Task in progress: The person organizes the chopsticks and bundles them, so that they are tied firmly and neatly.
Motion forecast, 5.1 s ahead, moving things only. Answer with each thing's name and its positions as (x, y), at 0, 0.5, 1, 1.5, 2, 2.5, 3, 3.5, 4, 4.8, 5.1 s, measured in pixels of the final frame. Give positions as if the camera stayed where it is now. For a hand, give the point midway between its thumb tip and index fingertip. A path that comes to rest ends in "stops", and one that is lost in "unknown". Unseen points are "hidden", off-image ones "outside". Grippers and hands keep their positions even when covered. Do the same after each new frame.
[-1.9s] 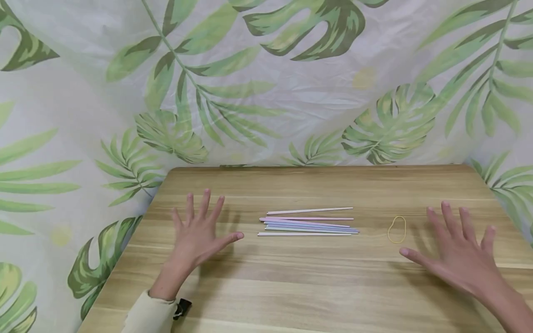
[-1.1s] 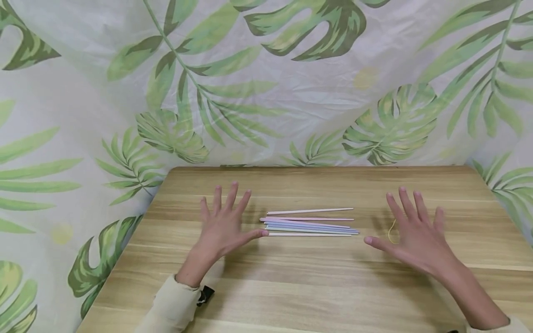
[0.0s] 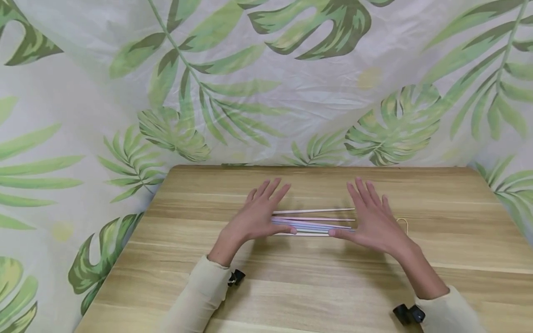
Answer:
bunch of pastel chopsticks: (312, 224) (312, 224) (312, 224) (313, 225) (313, 226) (315, 232) (314, 235) stops
left hand: (282, 206) (287, 208) (284, 211) (282, 219) (278, 224) (276, 229) (277, 231) stops
right hand: (329, 205) (322, 206) (324, 215) (324, 223) (325, 228) (328, 233) (327, 235) stops

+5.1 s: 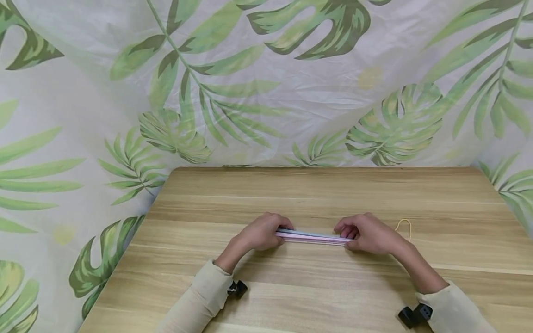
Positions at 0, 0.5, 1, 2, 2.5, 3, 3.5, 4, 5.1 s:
bunch of pastel chopsticks: (316, 238) (316, 239) (317, 239) (319, 237) (320, 225) (322, 220) stops
left hand: (278, 234) (278, 235) (279, 234) (278, 234) (280, 226) (281, 221) (282, 225) stops
right hand: (329, 239) (330, 240) (331, 241) (332, 241) (333, 228) (334, 222) stops

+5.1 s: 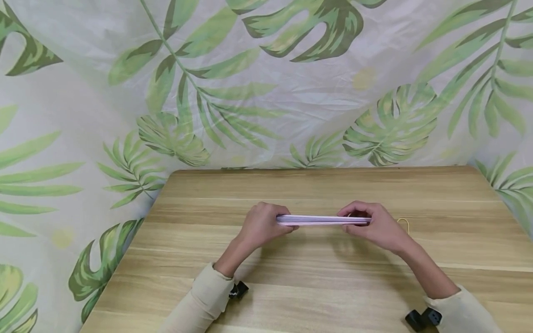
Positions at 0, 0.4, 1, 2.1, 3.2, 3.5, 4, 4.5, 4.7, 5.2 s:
right hand: (329, 223) (326, 226) (325, 224) (337, 210) (338, 209) (335, 211) (335, 213) (361, 212) (372, 211) (380, 217)

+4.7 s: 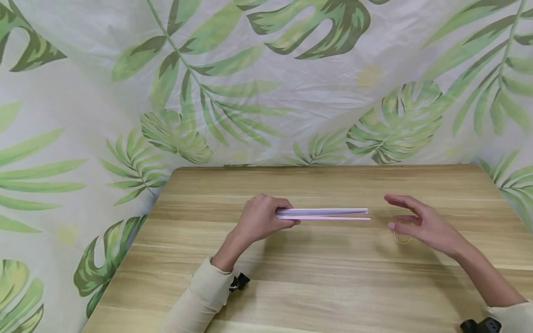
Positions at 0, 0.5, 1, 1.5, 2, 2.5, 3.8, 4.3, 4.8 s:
yellow rubber band: (403, 231) (403, 231) (406, 229) (408, 230) (406, 229) (388, 223) (363, 215) (372, 216) (378, 215)
right hand: (375, 209) (384, 215) (392, 215) (392, 216) (392, 214) (380, 212) (354, 217) (361, 212) (365, 208)

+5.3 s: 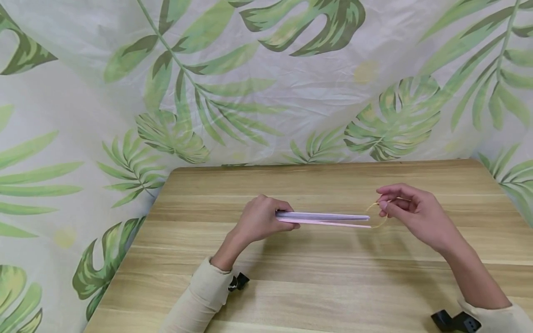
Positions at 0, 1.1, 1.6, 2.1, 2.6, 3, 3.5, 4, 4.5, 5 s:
bunch of pastel chopsticks: (321, 219) (317, 204) (314, 199) (313, 199) (313, 198) (315, 193) (319, 199) (322, 210) (325, 213) (322, 205)
yellow rubber band: (376, 215) (352, 211) (352, 216) (346, 216) (347, 216) (352, 210) (366, 210) (365, 211) (359, 218) (354, 215)
left hand: (285, 223) (284, 215) (280, 210) (280, 212) (281, 212) (282, 206) (283, 207) (285, 215) (287, 216) (284, 211)
right hand: (367, 199) (344, 217) (339, 217) (331, 227) (330, 218) (335, 210) (349, 199) (342, 204) (334, 214) (340, 213)

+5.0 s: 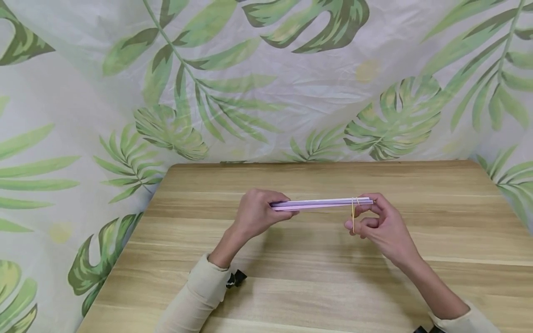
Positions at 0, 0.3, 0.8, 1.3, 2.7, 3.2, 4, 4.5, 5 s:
bunch of pastel chopsticks: (321, 203) (318, 200) (315, 197) (314, 197) (322, 201) (321, 205) (321, 210) (324, 215) (320, 205)
yellow rubber band: (354, 215) (352, 213) (348, 211) (343, 215) (366, 209) (365, 211) (354, 213) (349, 215) (344, 205)
right hand: (339, 212) (339, 214) (336, 226) (324, 228) (349, 198) (348, 205) (344, 213) (326, 215) (337, 206)

